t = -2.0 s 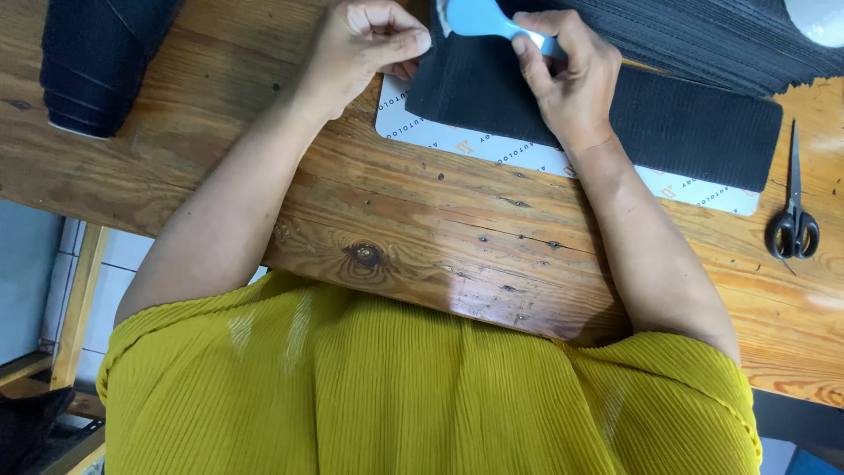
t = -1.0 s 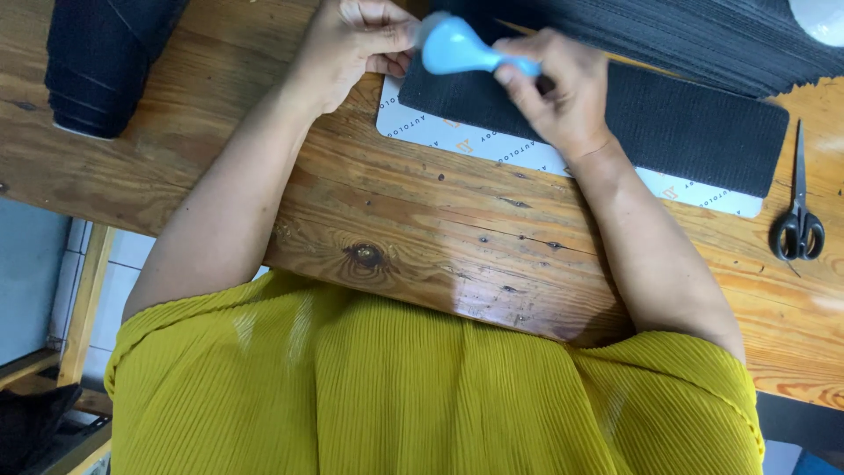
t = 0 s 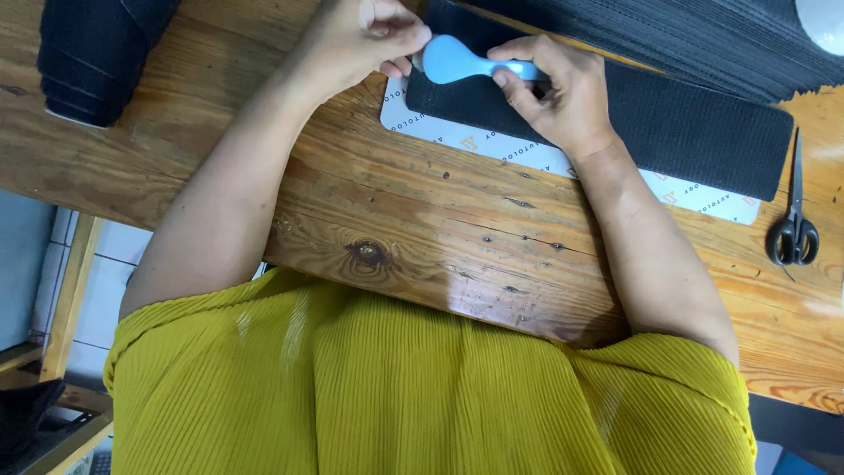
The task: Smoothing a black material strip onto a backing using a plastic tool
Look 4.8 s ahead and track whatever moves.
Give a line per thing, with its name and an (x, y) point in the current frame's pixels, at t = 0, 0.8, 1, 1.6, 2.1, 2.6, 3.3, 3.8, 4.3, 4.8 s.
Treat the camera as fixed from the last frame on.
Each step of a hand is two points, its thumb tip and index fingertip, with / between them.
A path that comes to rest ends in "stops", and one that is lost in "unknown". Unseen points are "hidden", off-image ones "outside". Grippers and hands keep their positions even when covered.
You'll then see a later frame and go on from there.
light blue plastic brush: (472, 63) (494, 17) (488, 27) (493, 36) (477, 64) (469, 80) (464, 73) (474, 43) (459, 84) (493, 26)
left hand: (423, 34)/(424, 40) (426, 92)/(415, 106) (430, 75)/(422, 86) (430, 69)/(434, 74) (427, 76)/(430, 82) (415, 88)/(419, 77) (417, 94)/(428, 76) (424, 76)/(435, 66) (418, 93)/(430, 63) (424, 71)/(432, 70)
right hand: (496, 72)/(494, 59) (520, 31)/(523, 18) (517, 40)/(518, 26) (534, 50)/(529, 32) (509, 68)/(508, 56) (500, 87)/(500, 71) (496, 83)/(498, 65) (515, 50)/(512, 35) (493, 87)/(494, 73) (530, 39)/(534, 27)

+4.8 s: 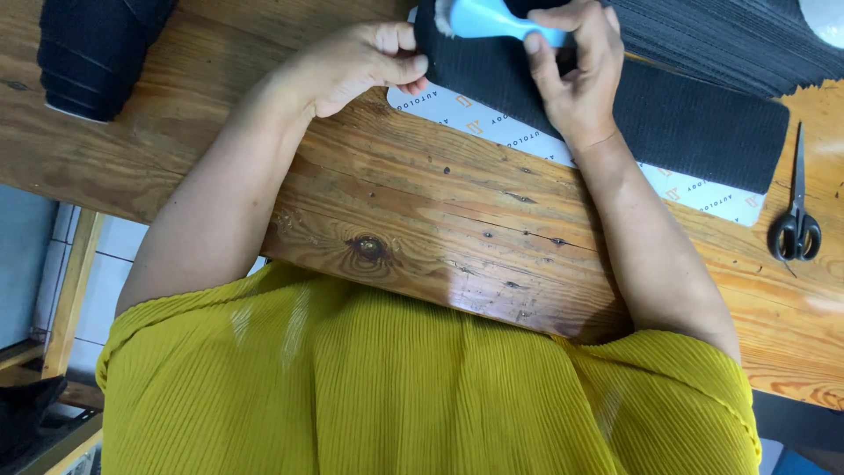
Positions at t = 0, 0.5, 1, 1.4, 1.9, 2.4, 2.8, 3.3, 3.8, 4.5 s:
light blue plastic brush: (496, 21) (488, 19) (472, 53) (458, 86) (473, 53) (471, 63) (457, 105) (462, 75) (443, 102) (461, 68)
left hand: (427, 67)/(434, 66) (427, 66)/(439, 61) (430, 67)/(430, 63) (427, 64)/(430, 61) (429, 65)/(434, 56) (426, 57)/(415, 57) (419, 32)/(423, 26) (422, 35)/(425, 34) (415, 27)/(417, 34) (416, 23)/(411, 31)
right hand: (533, 35)/(537, 23) (521, 34)/(527, 24) (505, 68)/(510, 52) (489, 89)/(491, 74) (508, 64)/(509, 46) (502, 72)/(500, 55) (482, 100)/(480, 90) (490, 80)/(492, 68) (469, 108)/(466, 93) (491, 73)/(490, 59)

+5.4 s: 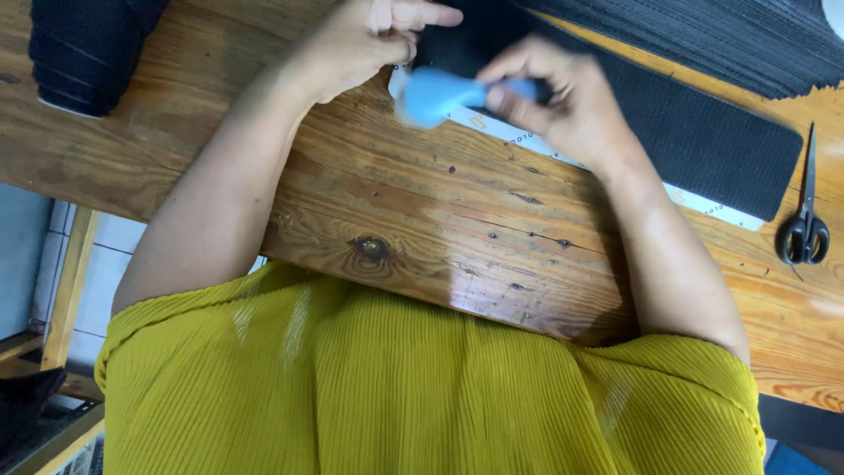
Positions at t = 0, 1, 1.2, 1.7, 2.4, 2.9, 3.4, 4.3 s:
light blue plastic brush: (456, 95) (474, 56) (463, 84) (478, 56) (502, 15) (490, 32) (477, 61) (546, 21)
left hand: (409, 56)/(458, 21) (420, 52)/(446, 0) (406, 47)/(446, 1) (421, 53)/(449, 12) (425, 59)/(438, 0) (422, 63)/(448, 1) (428, 65)/(444, 7) (436, 62)/(465, 2)
right hand: (486, 95)/(481, 83) (501, 69)/(497, 55) (490, 89)/(487, 76) (503, 66)/(499, 58) (540, 29)/(540, 18) (523, 42)/(523, 30) (502, 72)/(501, 61) (525, 50)/(524, 11)

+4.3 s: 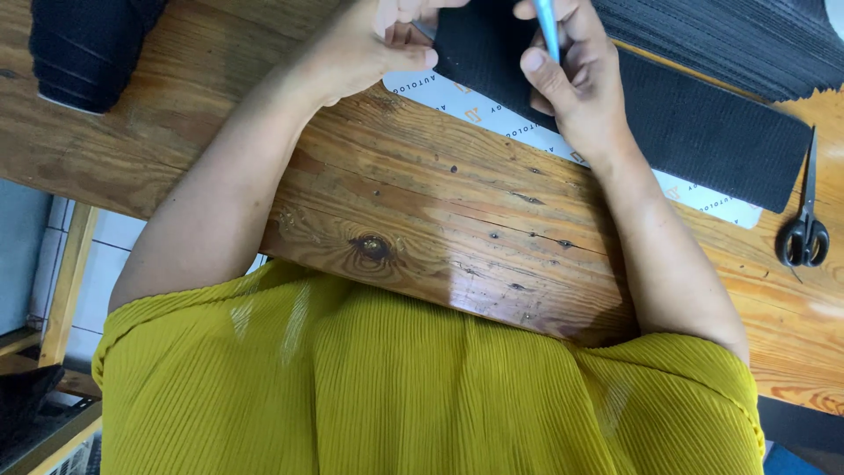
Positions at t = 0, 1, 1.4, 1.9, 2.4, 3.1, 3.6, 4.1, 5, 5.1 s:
light blue plastic brush: (546, 22) (539, 36) (543, 34) (531, 35) (524, 33) (489, 34) (495, 35) (513, 24) (553, 20) (542, 20)
black material strip: (620, 104) (636, 104) (637, 105) (636, 105) (635, 111) (615, 115) (625, 108) (626, 108) (628, 116) (630, 117)
left hand: (436, 63)/(465, 2) (478, 71)/(466, 44) (469, 67)/(463, 69) (466, 64)/(470, 40) (463, 69)/(464, 55) (449, 46)/(437, 49) (454, 45)/(446, 48) (451, 44)/(451, 40) (464, 58)/(439, 39) (474, 62)/(447, 45)
right hand: (526, 51)/(525, 12) (480, 67)/(532, 49) (491, 63)/(536, 51) (485, 69)/(526, 52) (478, 69)/(520, 54) (517, 43)/(527, 52) (518, 47)/(532, 63) (537, 35)/(551, 57) (506, 41)/(545, 35) (500, 44)/(523, 35)

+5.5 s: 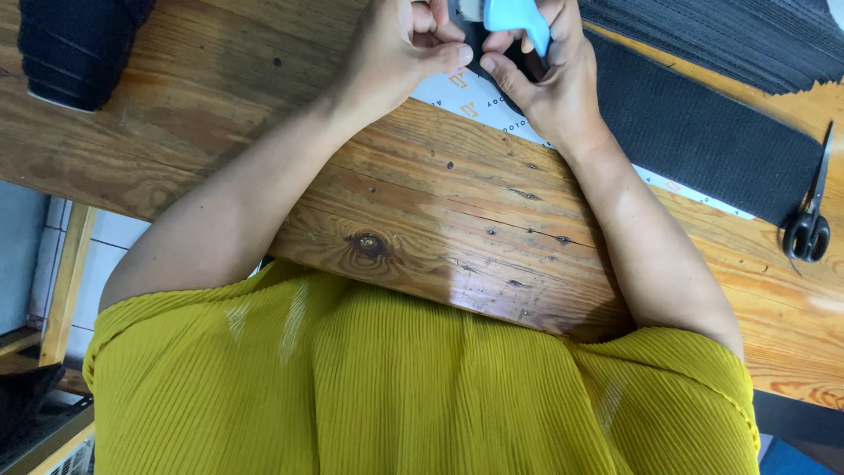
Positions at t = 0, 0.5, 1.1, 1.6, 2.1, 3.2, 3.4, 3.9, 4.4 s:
light blue plastic brush: (512, 16) (552, 24) (544, 24) (494, 19) (569, 24) (565, 23) (571, 20) (566, 24) (559, 34)
left hand: (470, 57)/(443, 33) (468, 56)/(456, 33) (466, 55)/(459, 56) (475, 65)/(463, 46) (465, 58)/(469, 43) (474, 43)/(468, 60) (474, 223)/(441, 229) (443, 169)/(453, 168) (470, 74)/(455, 49)
right hand: (481, 53)/(523, 38) (496, 49)/(542, 32) (485, 50)/(540, 42) (495, 58)/(514, 52) (514, 52)/(561, 31) (520, 32)/(548, 35) (529, 24)/(552, 32) (540, 17)/(541, 34) (578, 9)/(541, 31)

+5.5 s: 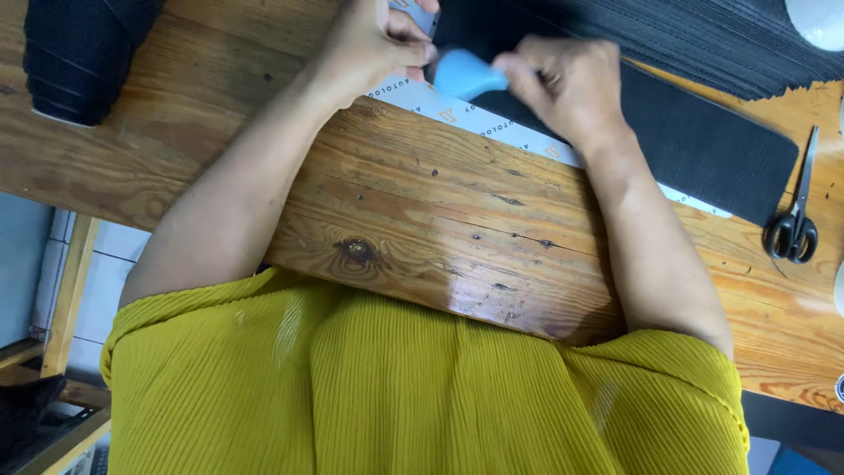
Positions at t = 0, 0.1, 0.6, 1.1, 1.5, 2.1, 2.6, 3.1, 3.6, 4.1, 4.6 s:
light blue plastic brush: (480, 75) (450, 144) (475, 36) (457, 49) (482, 22) (496, 21) (480, 33) (439, 54) (493, 28) (498, 37) (466, 95)
black material strip: (609, 111) (612, 114) (612, 112) (614, 114) (622, 114) (608, 123) (617, 125) (623, 122) (603, 126) (610, 123) (613, 114)
left hand: (433, 53)/(431, 13) (439, 55)/(433, 19) (442, 53)/(449, 41) (459, 55)/(447, 41) (461, 62)/(438, 41) (450, 53)/(463, 45) (458, 71)/(447, 32) (460, 80)/(442, 20) (440, 50)/(462, 30) (446, 60)/(472, 28) (443, 58)/(464, 17)
right hand: (497, 64)/(537, 87) (465, 119)/(503, 124) (465, 79)/(506, 68) (468, 85)/(483, 65) (482, 81)/(508, 60) (482, 68)/(517, 59) (473, 76)/(504, 59) (481, 79)/(483, 65) (522, 55)/(535, 47) (527, 28)/(546, 50) (481, 79)/(506, 83)

